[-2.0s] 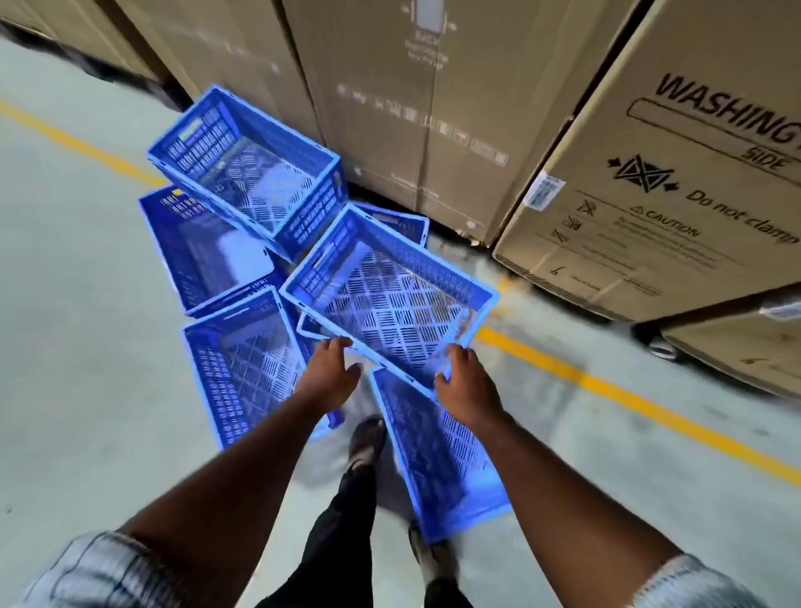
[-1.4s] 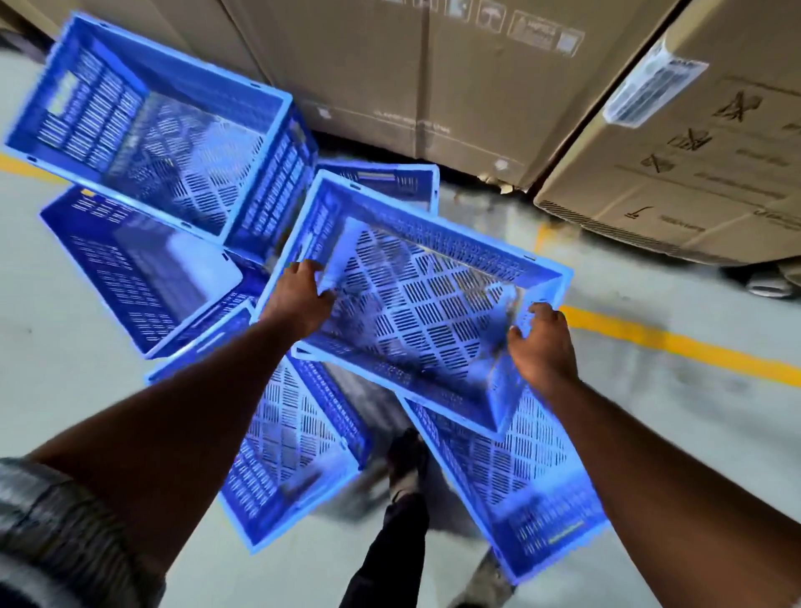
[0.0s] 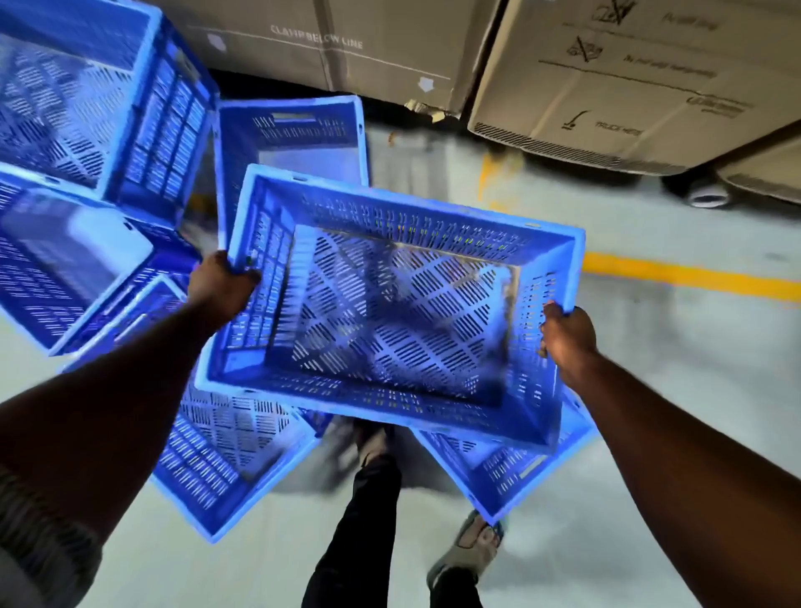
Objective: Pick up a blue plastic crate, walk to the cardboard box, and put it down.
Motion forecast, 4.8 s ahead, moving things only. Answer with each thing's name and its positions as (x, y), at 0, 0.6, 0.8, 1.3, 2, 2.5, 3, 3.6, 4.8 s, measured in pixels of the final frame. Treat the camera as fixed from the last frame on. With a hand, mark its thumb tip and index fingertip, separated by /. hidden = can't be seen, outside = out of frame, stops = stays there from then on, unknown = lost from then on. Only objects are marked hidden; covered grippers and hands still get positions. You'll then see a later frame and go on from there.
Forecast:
blue plastic crate: (394, 307) (590, 487) outside outside outside hidden hidden hidden outside
left hand: (262, 269)/(242, 272) (387, 410)/(355, 417) (481, 492)/(445, 485) outside outside unknown
right hand: (548, 299)/(544, 321) (798, 457)/(765, 472) outside outside outside unknown

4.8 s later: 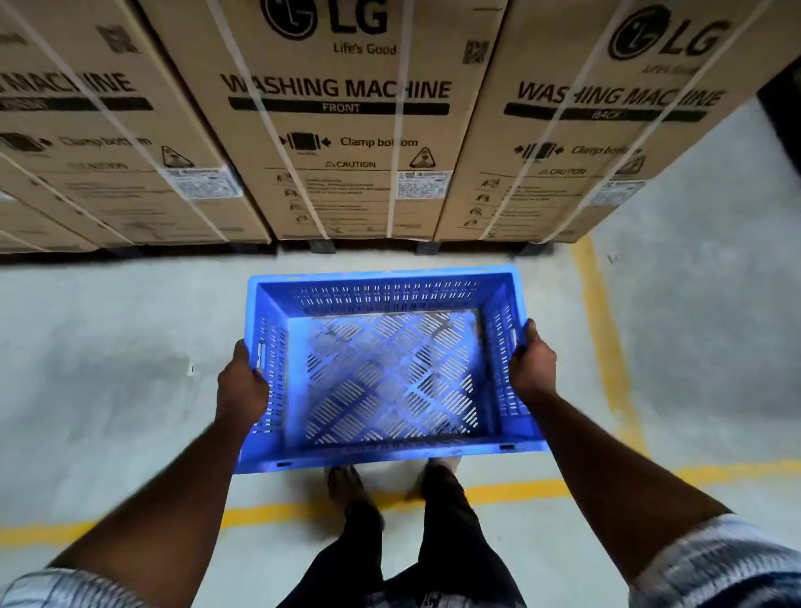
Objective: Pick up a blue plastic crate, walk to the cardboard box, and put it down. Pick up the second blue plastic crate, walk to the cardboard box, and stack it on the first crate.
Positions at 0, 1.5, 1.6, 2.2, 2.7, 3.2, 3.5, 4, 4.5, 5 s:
blue plastic crate: (388, 372) (421, 314) (422, 314) (424, 313) (424, 309) (421, 317) stops
left hand: (251, 376)/(251, 357) (356, 317)/(355, 306) (357, 317)/(357, 307) (359, 342)/(352, 323) (363, 346)/(356, 333) (405, 323)/(395, 308) (441, 335)/(426, 318) (468, 417)/(449, 388) (588, 510)/(565, 470) outside
right hand: (526, 357)/(533, 323) (491, 311)/(487, 304) (490, 311)/(486, 304) (492, 328)/(489, 321) (488, 325)/(489, 317) (469, 319)/(468, 309) (478, 333)/(478, 319) (519, 415)/(520, 390) (617, 503)/(627, 470) outside

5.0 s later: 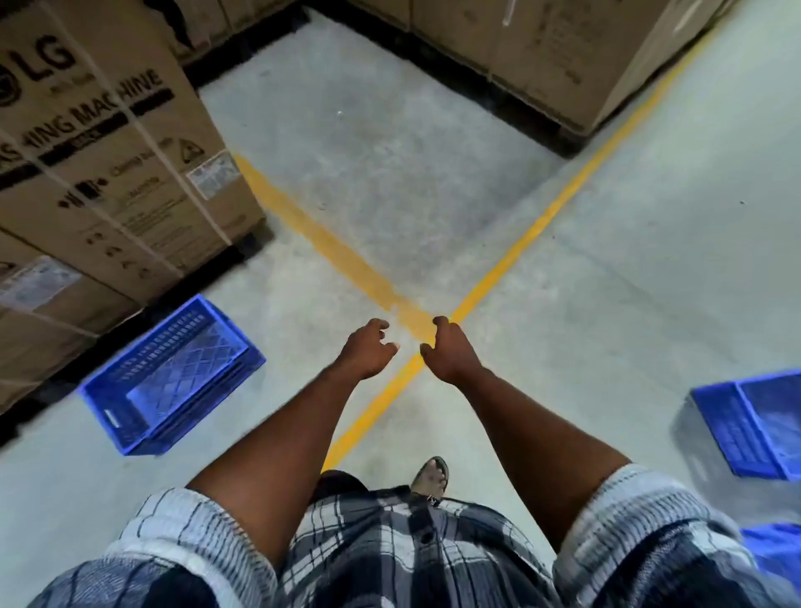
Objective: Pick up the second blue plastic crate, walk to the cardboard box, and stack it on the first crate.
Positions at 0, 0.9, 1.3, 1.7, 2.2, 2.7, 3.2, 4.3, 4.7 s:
left hand: (397, 345)/(386, 327) (761, 300)/(757, 302) outside outside outside outside outside outside outside
right hand: (425, 345)/(439, 323) outside outside outside outside outside outside (773, 454)/(752, 446) outside/(785, 440)

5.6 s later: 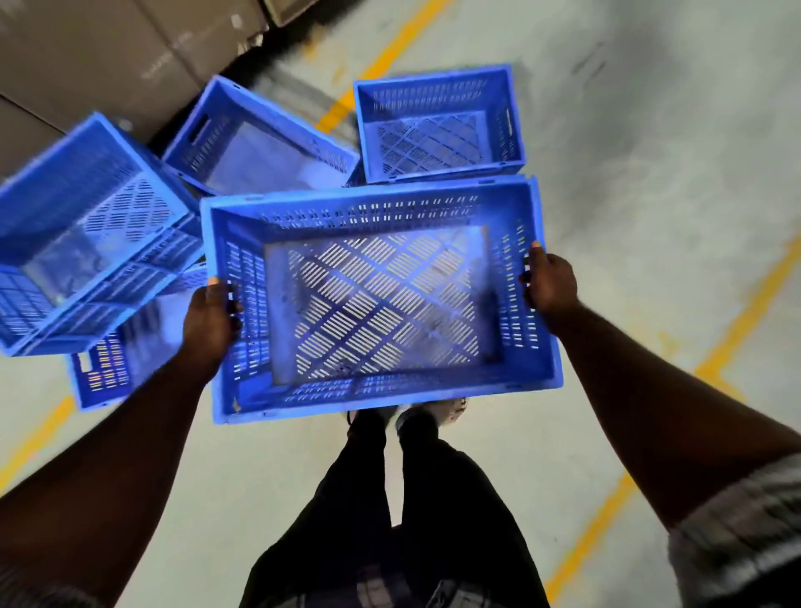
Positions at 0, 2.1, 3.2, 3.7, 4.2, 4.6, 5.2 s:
blue plastic crate: (382, 301) outside outside outside outside outside outside
left hand: (212, 277)/(239, 294) outside outside outside outside outside outside
right hand: (535, 242)/(522, 271) outside outside outside outside outside outside

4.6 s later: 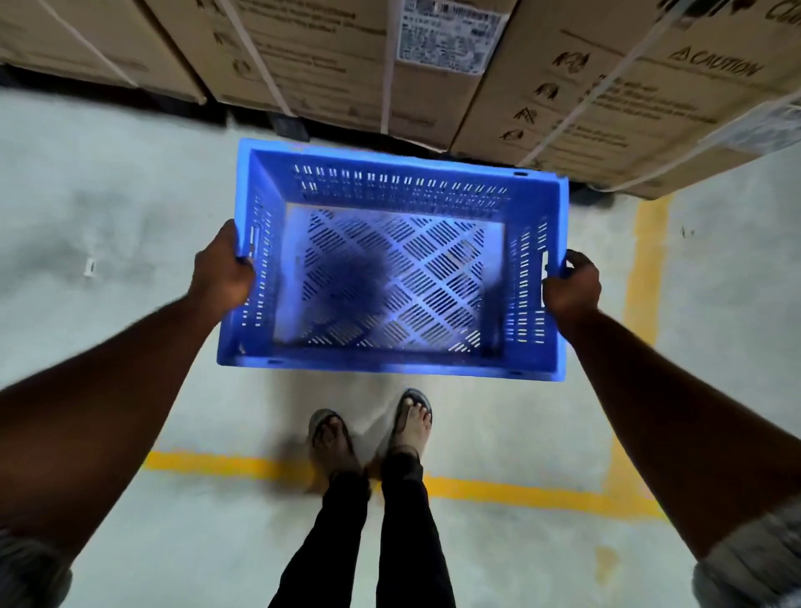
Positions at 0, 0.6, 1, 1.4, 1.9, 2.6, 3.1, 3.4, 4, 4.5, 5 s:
blue plastic crate: (396, 266) (416, 206) (425, 209) (424, 227) (411, 254) (412, 277) (416, 270) (413, 275) (421, 285) (418, 295) (412, 307)
left hand: (242, 263)/(248, 247) (300, 201)/(302, 177) (297, 258)/(286, 220) (294, 262)/(283, 220) (302, 258)/(285, 209) (293, 271)/(288, 232) (294, 257)/(299, 222) (296, 262)/(301, 229) (295, 270)/(294, 231) (297, 280)/(295, 241) (290, 293)/(284, 255)
right hand: (550, 285)/(558, 258) (532, 233)/(537, 213) (527, 267)/(551, 239) (522, 289)/(548, 250) (516, 287)/(545, 243) (521, 289)/(534, 259) (529, 280)/(540, 251) (527, 282)/(538, 254) (528, 297)/(540, 269) (527, 304)/(536, 273) (523, 315)/(539, 289)

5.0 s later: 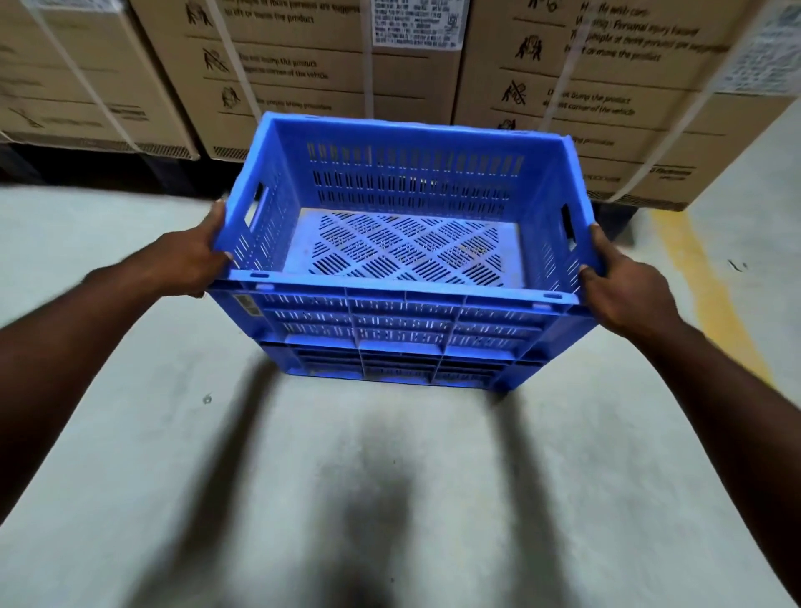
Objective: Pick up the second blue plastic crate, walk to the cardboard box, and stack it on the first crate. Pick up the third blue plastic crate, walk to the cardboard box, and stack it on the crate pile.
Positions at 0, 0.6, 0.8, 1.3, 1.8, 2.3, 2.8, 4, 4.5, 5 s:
blue plastic crate: (405, 238) (404, 236) (403, 228) (405, 227) (404, 171) (404, 171) (404, 171) hidden hidden hidden
left hand: (226, 257)/(224, 200) (320, 281)/(305, 254) (315, 275)/(297, 253) (319, 269)/(292, 254) (322, 318)/(313, 272) (337, 400)/(355, 317) unknown
right hand: (583, 264)/(595, 223) (542, 279)/(554, 268) (542, 271)/(552, 264) (509, 277)/(534, 268) (491, 330)/(505, 295) (682, 352)/(662, 264) unknown

